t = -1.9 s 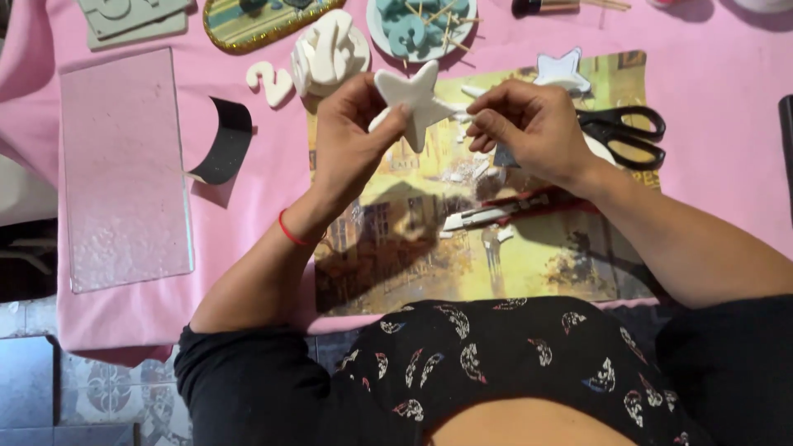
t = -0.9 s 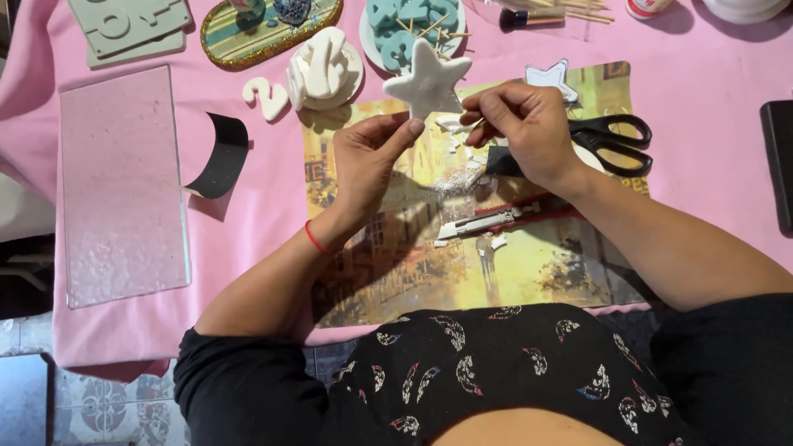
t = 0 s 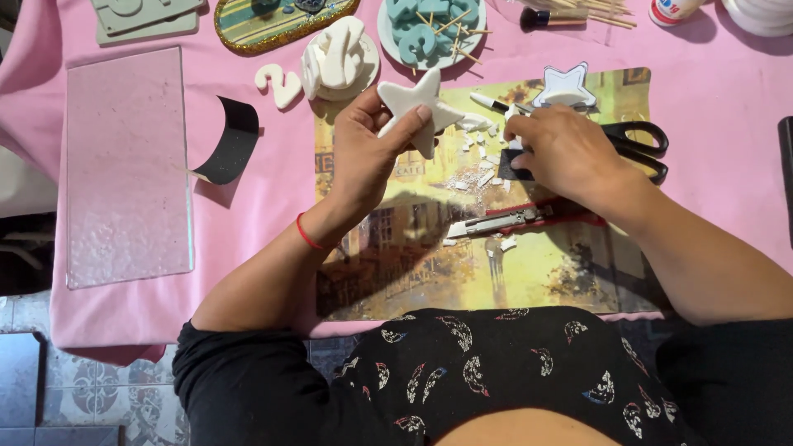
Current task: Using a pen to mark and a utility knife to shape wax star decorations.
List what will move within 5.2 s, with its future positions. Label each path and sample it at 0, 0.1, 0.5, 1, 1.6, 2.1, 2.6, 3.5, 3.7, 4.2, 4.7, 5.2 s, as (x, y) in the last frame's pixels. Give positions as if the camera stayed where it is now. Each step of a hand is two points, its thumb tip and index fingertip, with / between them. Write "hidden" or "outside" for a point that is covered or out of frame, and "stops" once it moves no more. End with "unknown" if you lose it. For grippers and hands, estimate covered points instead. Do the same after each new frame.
white wax star: (418, 109) (416, 109) (422, 109) (434, 132) (438, 141) (439, 139) (439, 141) (434, 133) (432, 129) (440, 137) (446, 140) (454, 148)
small black sandpaper square: (512, 165) (509, 162) (515, 141) hidden hidden hidden hidden (486, 109) (484, 104) (479, 92) (476, 95) (471, 105)
left hand: (425, 108)/(415, 96) (424, 108)/(413, 97) (431, 125)/(421, 104) (443, 142)/(421, 134) (459, 143)/(432, 140) (463, 139)/(432, 139) (459, 138)/(429, 135) (451, 136)/(426, 135) (458, 136)/(433, 132) (452, 136)/(426, 138) (450, 137)/(431, 134) (457, 143)/(445, 136)
right hand: (522, 159)/(512, 133) (515, 167)/(506, 143) (527, 151)/(511, 128) (504, 141)/(484, 131) (518, 95)/(497, 66) (502, 113)/(475, 91) (489, 130)/(473, 84) (508, 110)/(475, 99) (498, 105)/(467, 107) (498, 103)/(477, 86) (483, 103)/(476, 72) (483, 112)/(463, 92)

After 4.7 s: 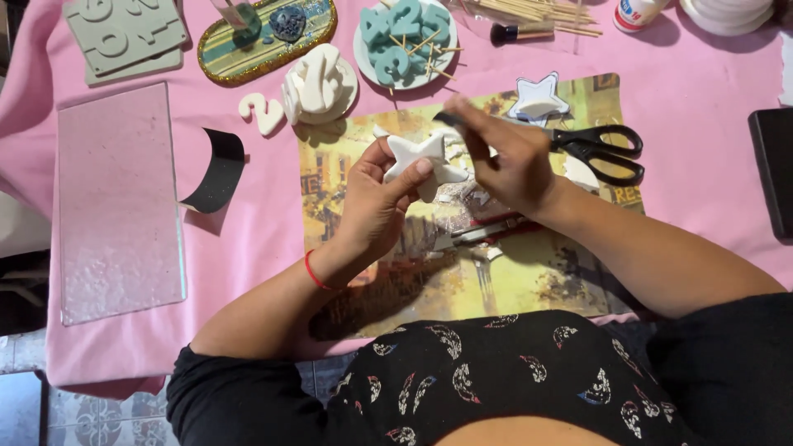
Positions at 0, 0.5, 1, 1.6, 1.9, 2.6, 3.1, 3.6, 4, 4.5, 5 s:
white wax star: (425, 161) (433, 168) (397, 142) (404, 148) (405, 152) (402, 147) (418, 163) (428, 176) (445, 193) (446, 195) (445, 188)
small black sandpaper square: (449, 119) (444, 129) (450, 129) (457, 129) (461, 129) (475, 118) (470, 126) (465, 135) (457, 141) (455, 136) (460, 118)
left hand: (429, 159)/(411, 156) (435, 164)/(425, 158) (406, 147)/(391, 133) (413, 146)/(388, 139) (416, 149)/(391, 137) (410, 140)/(390, 138) (434, 171)/(417, 155) (428, 171)/(417, 157) (439, 181)/(445, 172) stops
right hand: (457, 125)/(447, 98) (458, 134)/(437, 117) (481, 108)/(464, 98) (479, 120)/(459, 113) (474, 122)/(450, 119) (483, 110)/(468, 112) (475, 113)/(458, 104) (482, 152)/(457, 147) (472, 173)/(452, 163) (480, 168)/(444, 161) (492, 162)/(458, 151)

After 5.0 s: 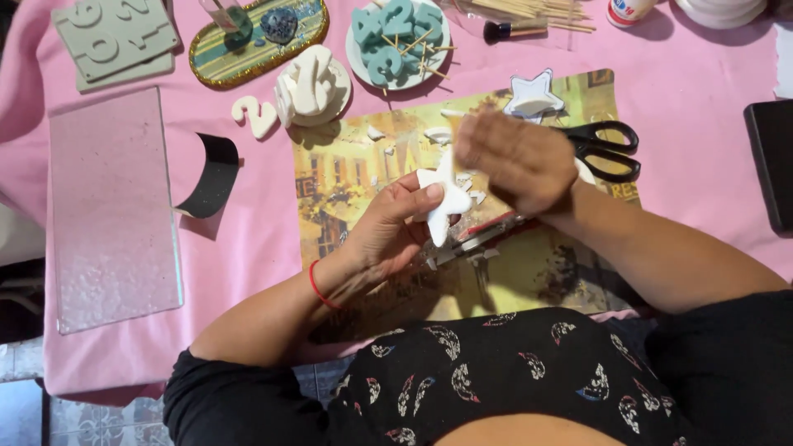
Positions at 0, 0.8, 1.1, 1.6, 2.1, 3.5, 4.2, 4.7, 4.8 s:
white wax star: (444, 195) (442, 188) (432, 181) (420, 177) (417, 175) (422, 179) (429, 175) (396, 149) (396, 150)
small black sandpaper square: (457, 125) (467, 97) hidden hidden hidden (471, 125) (471, 153) (471, 170) (472, 170)
left hand: (437, 188)/(445, 182) (439, 197)/(428, 175) (445, 188)/(421, 180) (448, 182)/(428, 169) (444, 181)/(425, 168) (430, 179)/(409, 170) (433, 176)/(413, 168) (406, 146)/(381, 122) (412, 144)/(390, 132)
right hand: (489, 168)/(456, 157) (500, 122)/(480, 94) (484, 136)/(452, 139) (468, 136)/(443, 155) (469, 127)/(452, 133) (484, 106)/(466, 113) (459, 127)/(440, 124) (484, 174)/(470, 158) (484, 175)/(470, 155)

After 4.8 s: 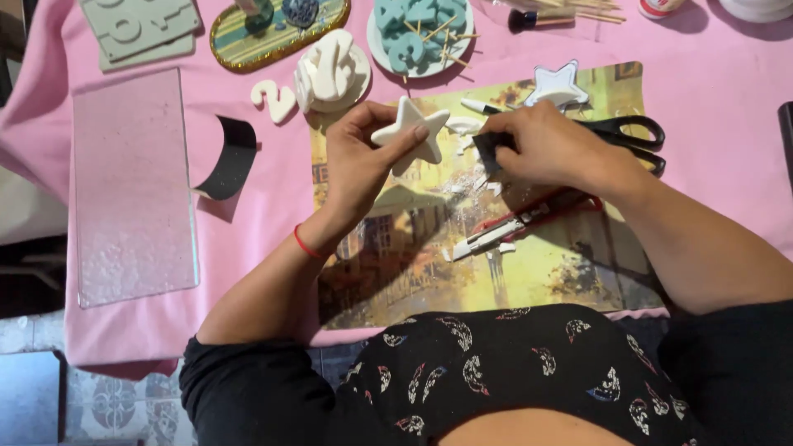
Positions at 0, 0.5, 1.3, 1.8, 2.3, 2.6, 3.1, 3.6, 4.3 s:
white wax star: (411, 131) (428, 144) (438, 112) (439, 115) (434, 112) (440, 121) (438, 107) (410, 95) (361, 76)
left hand: (428, 125)/(406, 112) (437, 138)/(413, 98) (414, 121)/(416, 106) (420, 133)/(410, 106) (412, 132)/(406, 104) (418, 140)/(410, 104) (437, 145)/(441, 125) (420, 112)/(414, 101) (358, 107)/(350, 95)
right hand: (502, 159)/(487, 138) (451, 161)/(448, 149) (479, 120)/(475, 110) (460, 135)/(464, 131) (479, 115)/(475, 72) (471, 130)/(470, 100) (466, 125)/(470, 98) (505, 140)/(511, 133) (527, 134)/(523, 127)

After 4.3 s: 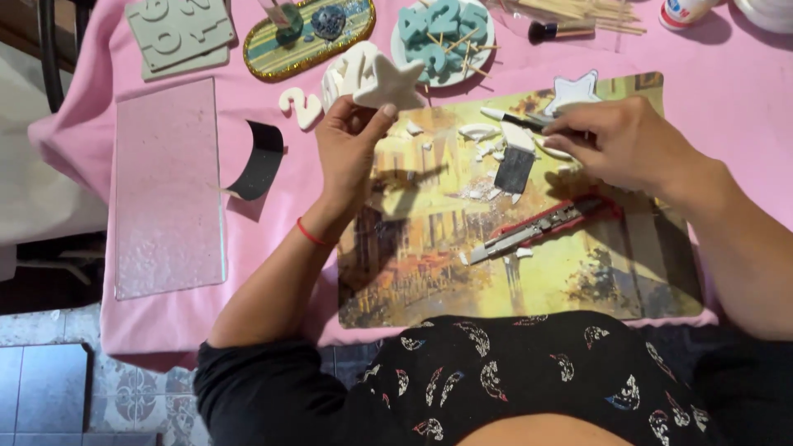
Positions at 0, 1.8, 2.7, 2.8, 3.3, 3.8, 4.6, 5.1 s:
white wax star: (392, 84) (337, 150) stops
black-handled scissors: (639, 148) (639, 148) (598, 133) (594, 132) (688, 117) (757, 154) stops
bunch of white wax trimmings: (502, 136) (502, 136) (502, 136) (502, 136) (502, 136) (502, 136) (575, 166) (599, 168)
triangular white wax offcut: (625, 172) (625, 172) (625, 172) (625, 172) (625, 172) (625, 172) (622, 172) (720, 110)
small white wax wedge: (585, 106) (585, 106) (585, 106) (585, 106) (585, 106) (585, 106) (688, 116) (748, 121)
left hand: (388, 114)/(381, 102) (419, 172)/(423, 152) (485, 180)/(459, 115) (486, 173)/(458, 108) (491, 146)/(478, 117) (516, 161)/(508, 123) (565, 184)/(589, 151) (597, 180)/(609, 160)
right hand: (553, 142)/(549, 135) (760, 8)/outside (579, 136)/(591, 120) (576, 147)/(589, 129) (663, 95)/(657, 73) (661, 106)/(679, 82) (597, 180)/(624, 163) (708, 125)/(733, 103)

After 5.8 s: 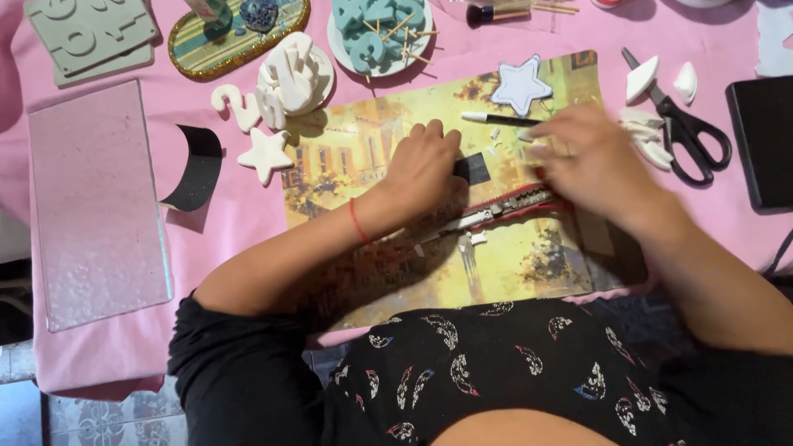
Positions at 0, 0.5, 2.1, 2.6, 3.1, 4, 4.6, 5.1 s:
small black sandpaper square: (472, 170) (536, 114) (564, 107) stops
black pen with white cap: (511, 120) (511, 120) (511, 120) (511, 120) (511, 120) (509, 91) (509, 76) (486, 112)
paper star template: (520, 84) (520, 84) (520, 84) (520, 84) (487, 101) (430, 166) (435, 168) (434, 175)
round white wax disc: hidden hidden hidden (419, 159) (418, 169) (429, 174) (429, 175) (427, 183)
left hand: (449, 175)/(446, 153) (434, 199)/(425, 130) (420, 201)/(416, 162) (404, 175)/(399, 141) (411, 179)/(381, 146) (432, 190)/(425, 170) (432, 196)/(435, 160) (428, 193)/(431, 179)
right hand: (542, 153)/(530, 138) (552, 123)/(537, 108) unknown

